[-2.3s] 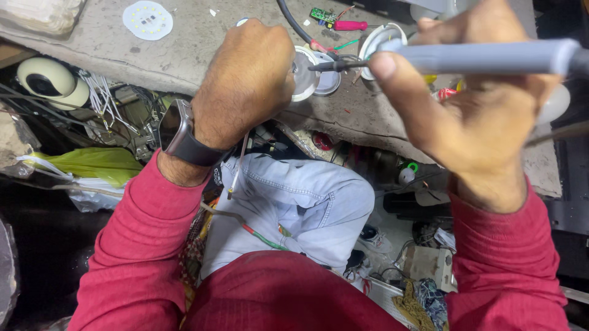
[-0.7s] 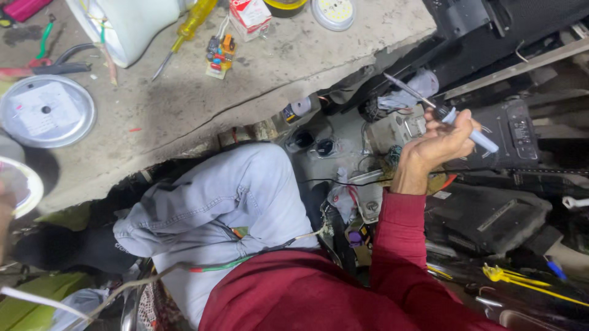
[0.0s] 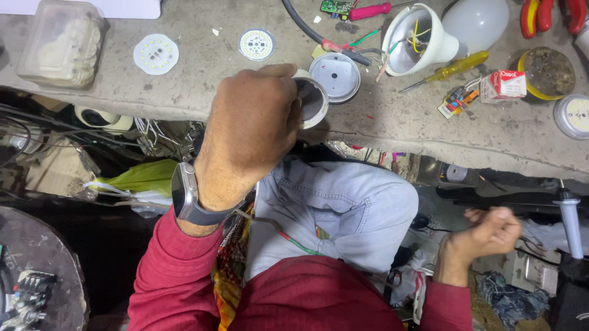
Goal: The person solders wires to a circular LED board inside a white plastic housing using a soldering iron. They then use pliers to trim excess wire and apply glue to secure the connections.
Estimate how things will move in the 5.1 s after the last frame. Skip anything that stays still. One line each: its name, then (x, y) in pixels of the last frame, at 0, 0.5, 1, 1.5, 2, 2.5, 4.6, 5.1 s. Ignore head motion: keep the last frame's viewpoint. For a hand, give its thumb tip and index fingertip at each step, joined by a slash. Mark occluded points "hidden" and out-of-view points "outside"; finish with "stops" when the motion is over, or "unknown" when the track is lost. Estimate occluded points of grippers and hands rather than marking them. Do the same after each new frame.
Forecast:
small white bulb housing: (309, 98) (265, 96) (271, 93) (286, 106) (310, 94) (320, 64) (297, 71) (297, 71)
white sheathed wire: hidden (258, 185) (266, 183) (275, 180) (281, 148) (288, 117) (272, 113) (269, 130)
red and yellow pliers: (550, 11) (550, 11) (550, 11) (550, 11) (550, 11) (550, 11) (550, 11) (418, 260)
left hand: (290, 107)/(284, 109) (289, 105)/(283, 99) (308, 97)/(303, 91) (290, 116)/(285, 109) (307, 112)/(300, 102) (297, 128)/(282, 104) (272, 121)/(271, 115) (282, 117)/(276, 111)
right hand: (508, 208)/(496, 209) (314, 233)/(327, 225) unknown

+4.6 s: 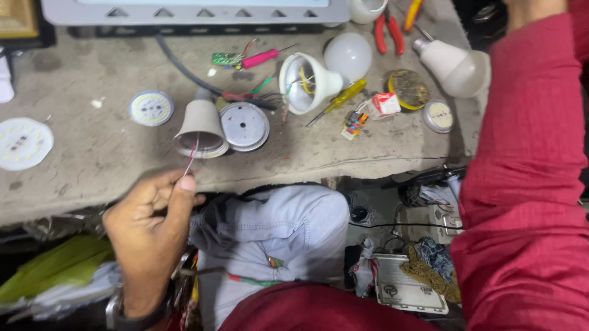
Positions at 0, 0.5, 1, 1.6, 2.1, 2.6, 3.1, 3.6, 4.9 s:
white sheathed wire: (188, 171) (194, 189) (195, 193) (192, 196) (191, 199) (190, 199) (191, 200) hidden (116, 122)
red and yellow pliers: (411, 11) (367, 263) (285, 284) (259, 188) (259, 188) (257, 189) (255, 189) (255, 188) (420, 37)
left hand: (190, 179)/(188, 172) (199, 176)/(191, 171) (198, 178)/(192, 172) (197, 178)/(193, 175) (195, 176)/(191, 176) (194, 174)/(191, 176) (196, 176)/(193, 177) (190, 176)/(191, 176) (201, 146)/(213, 117)

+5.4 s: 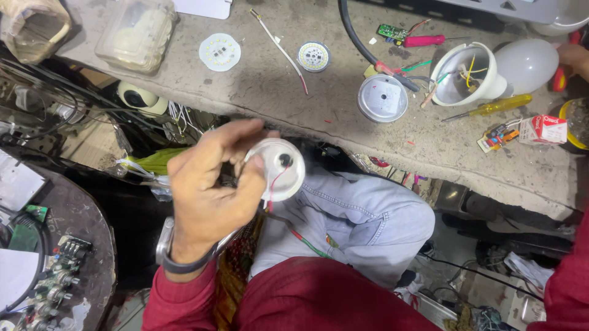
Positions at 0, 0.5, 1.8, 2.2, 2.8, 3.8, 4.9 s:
small white bulb housing: (276, 169) (284, 191) (286, 207) (281, 183) (285, 171) hidden (309, 145)
small round LED board: (313, 57) (313, 57) (313, 57) (313, 57) (330, 51) (342, 111) (348, 43)
left hand: (253, 158)/(251, 128) (269, 188)/(266, 173) (289, 194)/(286, 181) (279, 169)/(285, 159) (283, 153)/(285, 146) (317, 128)/(313, 120) (310, 124)/(322, 114)

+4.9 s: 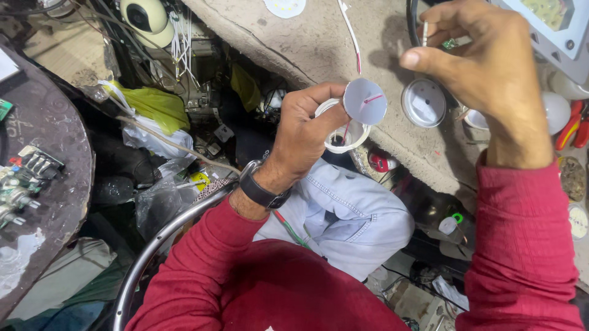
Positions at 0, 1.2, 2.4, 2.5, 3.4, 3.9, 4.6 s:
small white bulb housing: (341, 127) (287, 230) (271, 203) (274, 201) stops
plain grey metal disc: (365, 101) (291, 234) (273, 201) stops
left hand: (352, 106)/(364, 99) (275, 208)/(298, 198) (273, 222)/(272, 183) (272, 223)/(272, 183) (275, 222)/(274, 184) (274, 222)/(274, 185) (270, 206)/(275, 189)
right hand: (391, 55)/(413, 15) (299, 239)/(300, 221) (283, 196)/(289, 197) (284, 197)/(289, 198) (286, 204)/(287, 203) (285, 203)/(288, 203) (283, 202)/(292, 199)

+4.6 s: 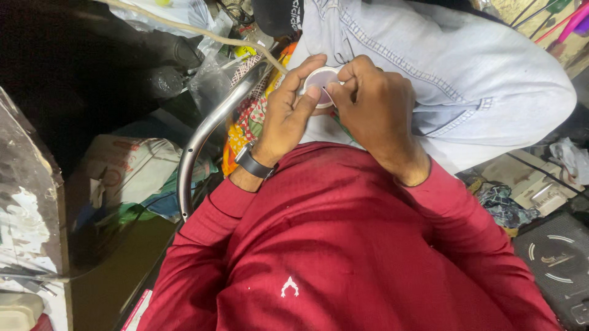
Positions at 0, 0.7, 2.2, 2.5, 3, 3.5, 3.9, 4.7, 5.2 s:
small white bulb housing: (323, 87) hidden (317, 83) (313, 76) (320, 74) (327, 78) (329, 76) (323, 73) (320, 77)
plain grey metal disc: (323, 87) hidden (316, 81) (313, 75) (320, 73) (327, 77) (329, 75) (323, 72) (320, 77)
left hand: (314, 93)/(320, 64) (333, 50)/(338, 30) (314, 84)/(320, 56) (312, 74)/(314, 50) (316, 74)/(322, 49) (327, 89)/(327, 50) (328, 83)/(329, 45) (324, 80)/(326, 48) (328, 82)/(328, 53)
right hand: (331, 85)/(344, 79) (310, 80)/(302, 65) (327, 80)/(314, 65) (322, 71)/(311, 63) (337, 86)/(329, 54) (342, 77)/(338, 54) (339, 67)/(337, 58) (341, 74)/(334, 60) (334, 77)/(333, 68)

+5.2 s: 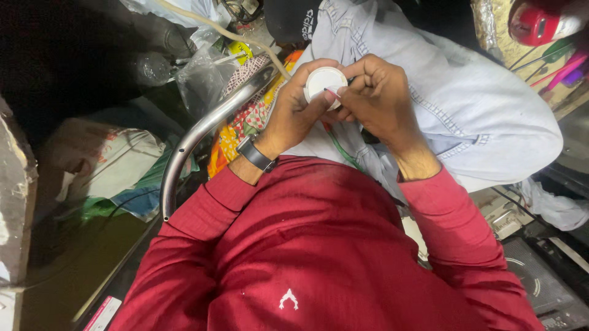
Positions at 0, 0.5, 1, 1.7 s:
small white bulb housing: (326, 88) (327, 84) (343, 79) (359, 73)
plain grey metal disc: (326, 87) (327, 83) (343, 79) (359, 79)
left hand: (333, 94)/(335, 65) (333, 91)/(338, 53) (350, 95)/(354, 47) (336, 100)/(338, 1)
right hand: (341, 90)/(340, 81) (338, 82)/(336, 70) (366, 75)/(354, 64) (371, 79)/(363, 29)

